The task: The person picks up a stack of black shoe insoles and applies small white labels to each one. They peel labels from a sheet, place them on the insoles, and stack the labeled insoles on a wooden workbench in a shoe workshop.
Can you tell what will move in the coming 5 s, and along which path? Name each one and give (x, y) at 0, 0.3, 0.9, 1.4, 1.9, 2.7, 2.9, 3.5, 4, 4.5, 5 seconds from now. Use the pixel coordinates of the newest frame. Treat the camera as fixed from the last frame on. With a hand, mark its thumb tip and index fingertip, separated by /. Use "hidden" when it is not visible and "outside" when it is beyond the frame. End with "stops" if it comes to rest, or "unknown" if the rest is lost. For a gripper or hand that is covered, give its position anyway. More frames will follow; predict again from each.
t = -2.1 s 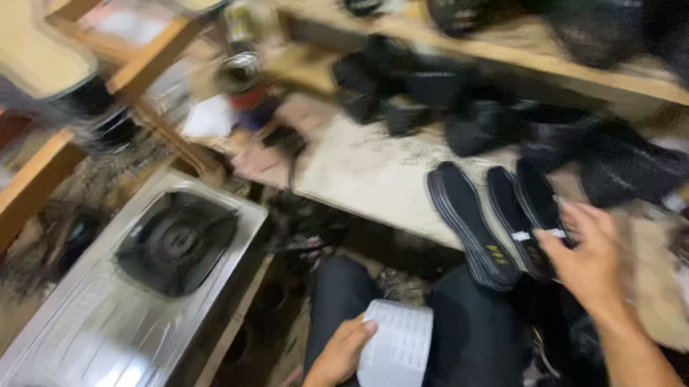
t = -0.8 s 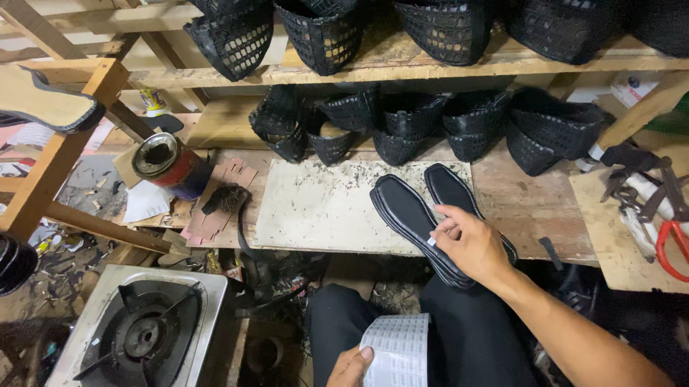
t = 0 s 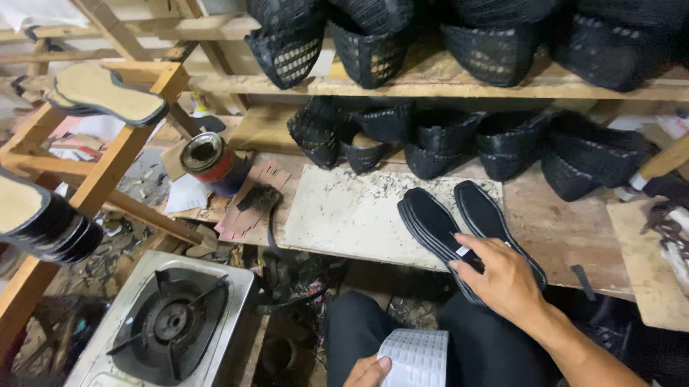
white label sheet: (415, 359) (415, 362) (418, 361) (419, 359) (424, 364) (430, 349) (428, 347) (437, 331) (438, 334) (440, 347) (443, 348)
black insole: (444, 236) (492, 219) (490, 206) (490, 206) (490, 206) hidden hidden hidden hidden hidden hidden
black insole: hidden (448, 236) (448, 236) (444, 227) (471, 219) (477, 185) (477, 185) hidden hidden hidden hidden
black insole: hidden hidden hidden hidden (450, 236) (457, 215) (464, 205) (510, 205) stops
left hand: (386, 360)/(402, 351) (385, 359)/(404, 350) (388, 352)/(408, 346) (391, 352)/(409, 342) (400, 353)/(415, 340) (405, 335)/(418, 334) (401, 338)/(415, 330) (418, 347)/(431, 338) (422, 337)/(423, 357) (423, 324)/(421, 356) (424, 326)/(427, 358)
right hand: (457, 266)/(460, 236) (496, 240)/(505, 219) (464, 248)/(464, 246) (461, 250)/(467, 234) (484, 244)/(490, 232) (469, 240)/(466, 207) (478, 235)/(479, 204) (459, 328)/(454, 296) (448, 336)/(441, 313) (451, 353)/(441, 340) (453, 350)/(452, 323)

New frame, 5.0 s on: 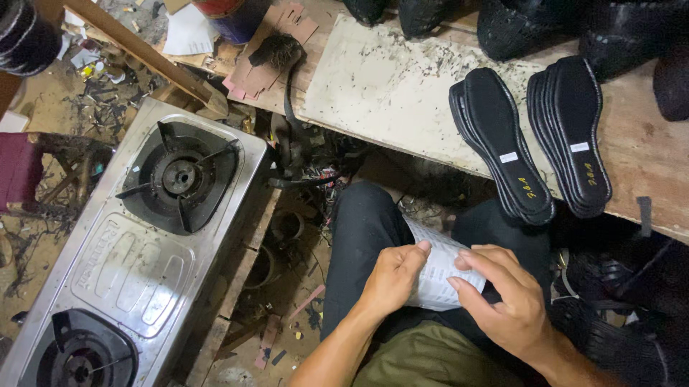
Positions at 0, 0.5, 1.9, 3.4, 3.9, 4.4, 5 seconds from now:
white label sheet: (439, 271) (433, 288) (427, 281) (390, 289) (366, 279) stops
black insole: (504, 144) (504, 144) (504, 144) (518, 132) (507, 156) (500, 161) (613, 134)
black insole: hidden hidden hidden hidden hidden (470, 161) (490, 199)
left hand: (425, 245)/(418, 275) (428, 242)/(423, 274) (417, 248)/(407, 273) (445, 254)/(444, 235) (498, 209)/(507, 196) (495, 206)/(486, 165) (489, 226)/(500, 200)
right hand: (452, 280)/(461, 254) (445, 277)/(441, 254) (521, 194)/(542, 161) (555, 191)/(583, 145) (550, 212)/(593, 155) (551, 233)/(621, 190) (614, 200)/(677, 168)

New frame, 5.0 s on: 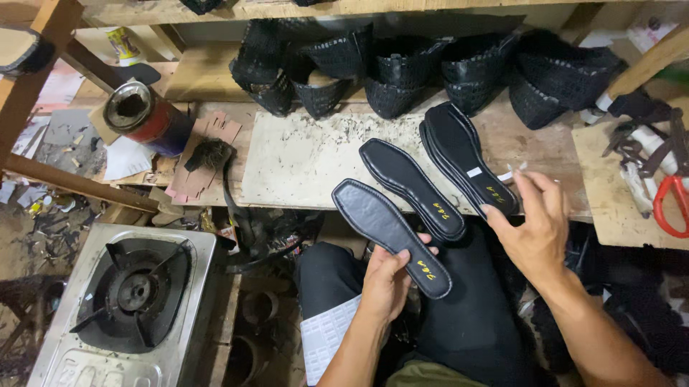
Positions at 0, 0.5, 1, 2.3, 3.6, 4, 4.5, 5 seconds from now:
black insole: (392, 235) (418, 240) (410, 237) (451, 154) (451, 154) (451, 154) hidden hidden
black insole: hidden hidden hidden (384, 256) (377, 254) (385, 239) (385, 226) (391, 247)
black insole: (412, 188) (412, 188) (412, 188) (412, 188) (412, 188) (401, 181) (464, 154) (464, 154)
left hand: (406, 257)/(410, 231) (437, 276)/(428, 238) (439, 279)/(429, 236) (408, 270)/(400, 257) (394, 264)/(390, 253) (402, 253)/(401, 238) (403, 247)/(403, 233) (405, 264)/(405, 250)
right hand: (492, 207)/(516, 172) (461, 259)/(475, 204) (449, 259)/(471, 206) (437, 194)/(447, 163) (418, 209)/(423, 182) (420, 206)/(425, 179) (422, 254)/(427, 223) (519, 171)/(531, 156)

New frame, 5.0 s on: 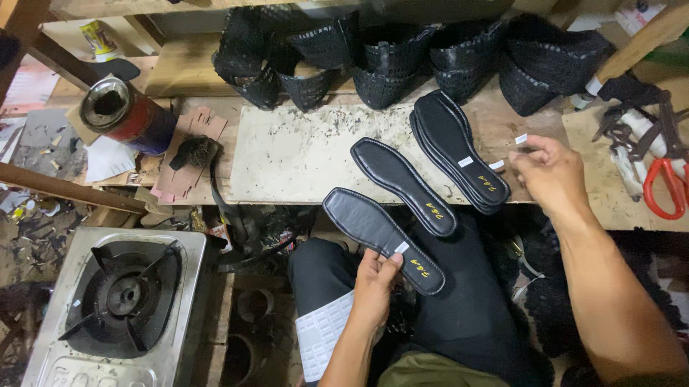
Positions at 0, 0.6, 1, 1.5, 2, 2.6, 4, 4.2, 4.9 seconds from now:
black insole: (384, 239) (386, 239) (400, 246) (392, 244) (409, 261) (386, 245) (392, 271) (392, 265) (376, 269)
left hand: (400, 255)/(399, 242) (402, 255)/(402, 244) (408, 260)/(412, 244) (401, 257)/(407, 243) (414, 275)/(417, 254) (401, 261)/(398, 239) (405, 295)/(377, 246) (408, 291)/(375, 245) (392, 292)/(356, 251)
right hand: (512, 157)/(524, 141) (505, 156)/(519, 130) (436, 215)/(436, 187) (412, 253)/(407, 228) (407, 277)/(404, 255) (415, 290)/(403, 248) (403, 252)/(401, 217) (398, 263)/(399, 224) (432, 190)/(433, 160)

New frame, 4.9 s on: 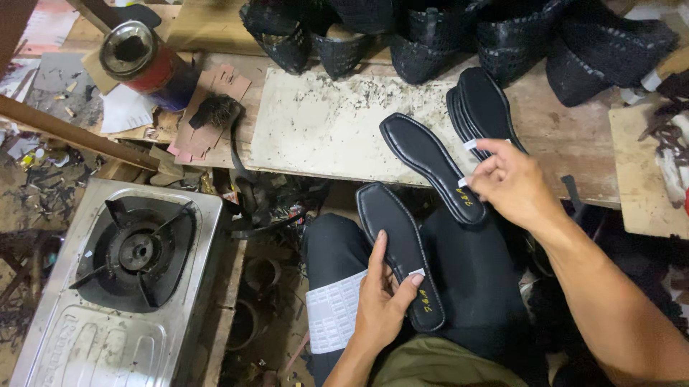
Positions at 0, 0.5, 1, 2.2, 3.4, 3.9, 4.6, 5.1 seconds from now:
white label sheet: (335, 312) (335, 312) (335, 312) (335, 312) (335, 312) (335, 312) (335, 312) (356, 303)
black insole: (402, 254) (400, 255) (398, 253) (390, 249) (389, 248) (391, 246) (435, 194) (505, 125)
black insole: (434, 166) (434, 166) (434, 166) (434, 166) (424, 159) (471, 118) (505, 122) hidden
left hand: (417, 279)/(381, 233) (414, 279)/(378, 233) (409, 274)/(365, 231) (402, 268)/(348, 232) (398, 265)/(343, 230) (399, 262)/(370, 223) (411, 255)/(394, 214) (334, 316)/(313, 274)
right hand: (469, 178)/(474, 147) (449, 175)/(450, 141) (450, 175)/(456, 151) (457, 177)/(454, 173) (453, 177)/(460, 161) (486, 161)/(497, 149) (461, 236)/(463, 206) (484, 200)/(493, 176)

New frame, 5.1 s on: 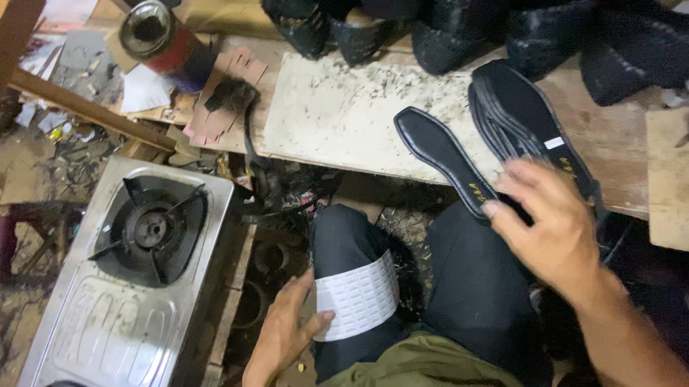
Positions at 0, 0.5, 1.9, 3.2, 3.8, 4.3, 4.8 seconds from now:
white label sheet: (355, 298) (353, 276) (350, 291) (351, 305) (354, 310) (353, 309) (357, 304)
left hand: (330, 312)/(312, 268) (330, 289)/(324, 268) (317, 306)/(322, 303) (339, 297)/(352, 284) (348, 272)/(356, 280) (348, 269)/(354, 277) (353, 274)/(359, 285)
right hand: (491, 208)/(502, 184) (396, 322)/(389, 280) (363, 322)/(357, 298) (359, 296)/(358, 280) (358, 284)/(360, 269) (355, 282)/(359, 271) (363, 283)/(368, 267)

